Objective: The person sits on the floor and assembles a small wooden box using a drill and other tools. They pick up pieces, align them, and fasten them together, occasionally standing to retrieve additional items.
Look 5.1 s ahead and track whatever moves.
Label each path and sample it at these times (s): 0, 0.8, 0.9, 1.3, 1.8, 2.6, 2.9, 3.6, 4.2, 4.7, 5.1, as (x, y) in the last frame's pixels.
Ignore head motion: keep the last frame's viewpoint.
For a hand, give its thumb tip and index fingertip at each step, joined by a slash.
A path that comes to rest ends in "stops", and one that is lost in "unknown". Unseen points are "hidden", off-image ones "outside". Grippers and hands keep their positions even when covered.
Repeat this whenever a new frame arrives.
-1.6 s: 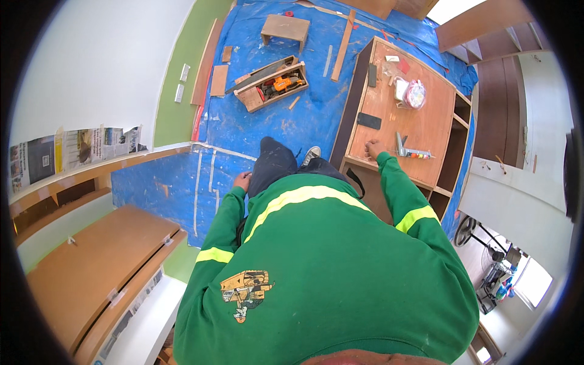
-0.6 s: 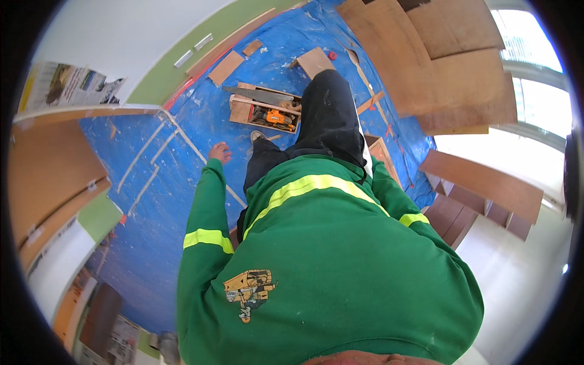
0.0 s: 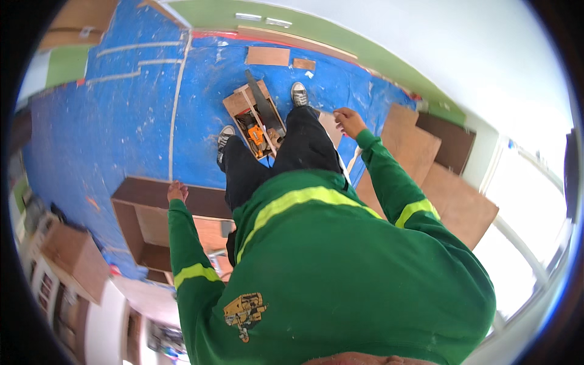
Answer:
hand saw with wooden handle: (263, 105) (263, 105) (263, 105) (264, 105) (257, 97) (258, 112) (258, 181) (228, 177) (258, 149) stops
left hand: (179, 180)/(179, 178) (264, 121)/(254, 121) (263, 120)/(256, 120) (261, 119)/(256, 117) (271, 106)/(259, 102) (265, 111)/(241, 110) (222, 171)/(198, 183) (236, 179)/(222, 186) (217, 193)/(207, 194) (262, 157)/(261, 156) (255, 153)/(256, 154)
right hand: (336, 116)/(334, 116) (274, 110)/(275, 104) (263, 99)/(263, 93) (257, 93)/(255, 87) (279, 96)/(274, 85) (283, 94)/(278, 84) (281, 85)/(274, 74) (274, 94)/(269, 83) (255, 101)/(245, 88) (253, 97)/(249, 87) (262, 88)/(259, 81)

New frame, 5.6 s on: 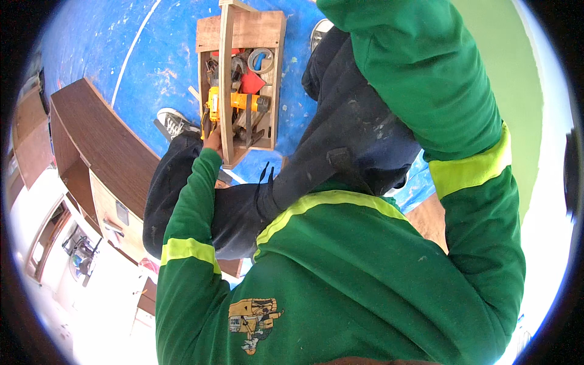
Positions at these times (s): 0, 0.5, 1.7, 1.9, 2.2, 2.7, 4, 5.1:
long wooden sanding block: hidden hidden (152, 80) (227, 24) (298, 24) (297, 39) (294, 27) (292, 40)
rectangular plywood piece: (241, 32) (241, 32) (241, 32) (241, 32) (241, 32) (251, 27) hidden (254, 29)
left hand: (219, 126)/(224, 128) (218, 125)/(218, 126) (150, 128)/(160, 120) (217, 65)/(230, 53) (271, 47)/(272, 42) (223, 35)/(211, 22) unknown

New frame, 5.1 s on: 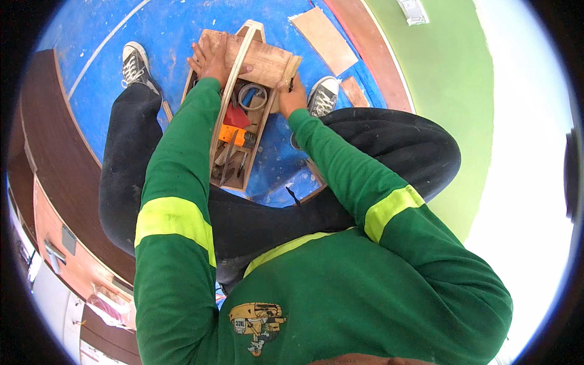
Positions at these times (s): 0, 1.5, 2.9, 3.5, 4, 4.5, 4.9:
long wooden sanding block: (286, 82) (282, 44) (208, 21) (197, 60) (193, 79) (204, 50) (193, 91)
left hand: (253, 70)/(226, 33) (253, 69)/(227, 33) (228, 55)/(213, 70) (229, 54)/(228, 69) stops
right hand: (281, 82)/(298, 71) (292, 50)/(289, 42) (221, 13)/(206, 15) (203, 48)/(191, 54) (200, 66)/(188, 72) (210, 40)/(201, 45) (197, 74)/(188, 81)

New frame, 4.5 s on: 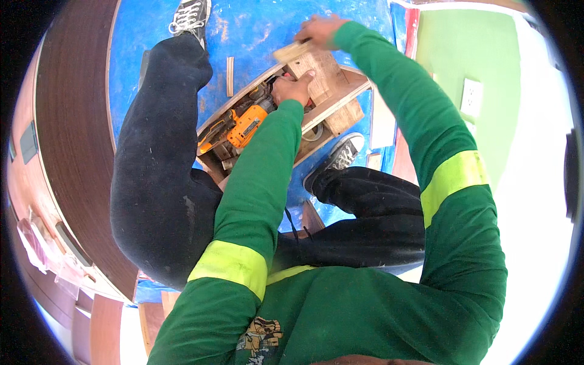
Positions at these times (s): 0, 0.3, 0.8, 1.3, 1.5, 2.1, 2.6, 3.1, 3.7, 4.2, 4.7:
long wooden sanding block: (297, 48) (260, 76) (315, 39) (289, 52) (268, 64) (292, 49) (306, 42) (308, 41) (300, 43) (290, 51) (253, 77)
right hand: (311, 46)/(297, 41) (276, 65)/(261, 63) (326, 40)/(311, 31) (305, 51)/(288, 44) (287, 59)/(268, 54) (302, 42)/(293, 42) (314, 43)/(300, 42) (314, 41)/(302, 41) (311, 38)/(302, 35) (303, 40)/(292, 42) (263, 72)/(249, 70)

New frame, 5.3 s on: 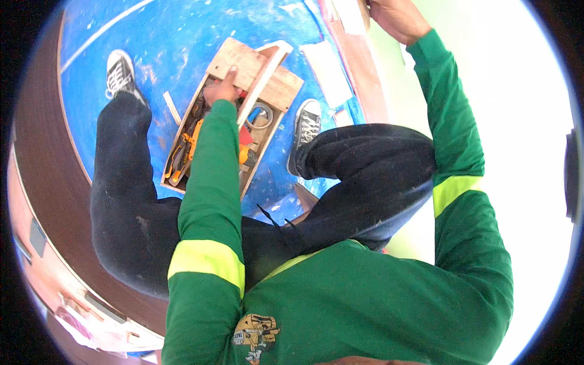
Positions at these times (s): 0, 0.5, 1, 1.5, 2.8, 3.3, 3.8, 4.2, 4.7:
long wooden sanding block: (359, 13) (451, 93) (448, 80) (444, 63) hidden hidden hidden hidden hidden
rectangular plywood piece: (255, 75) (278, 80) (280, 79) (271, 95) (266, 91) (295, 90) stops
orange cordless drill: (198, 135) (198, 135) (198, 135) (198, 135) (198, 135) (198, 135) (182, 153) (174, 170) (225, 178)
left hand: (235, 68)/(224, 79) (211, 58)/(201, 49) (206, 64)/(205, 59) (187, 97)/(189, 90) (189, 95)/(181, 79) (208, 90)/(197, 71) (185, 135)/(167, 132) (176, 158)/(166, 145) (237, 141)/(235, 128)
right hand: outside (478, 81)/(465, 67) (494, 75)/(488, 57) (492, 68)/(485, 50) (498, 68)/(486, 45) (495, 61)/(483, 38) (499, 63)/(488, 37) (504, 74)/(493, 46) (501, 74)/(491, 52)

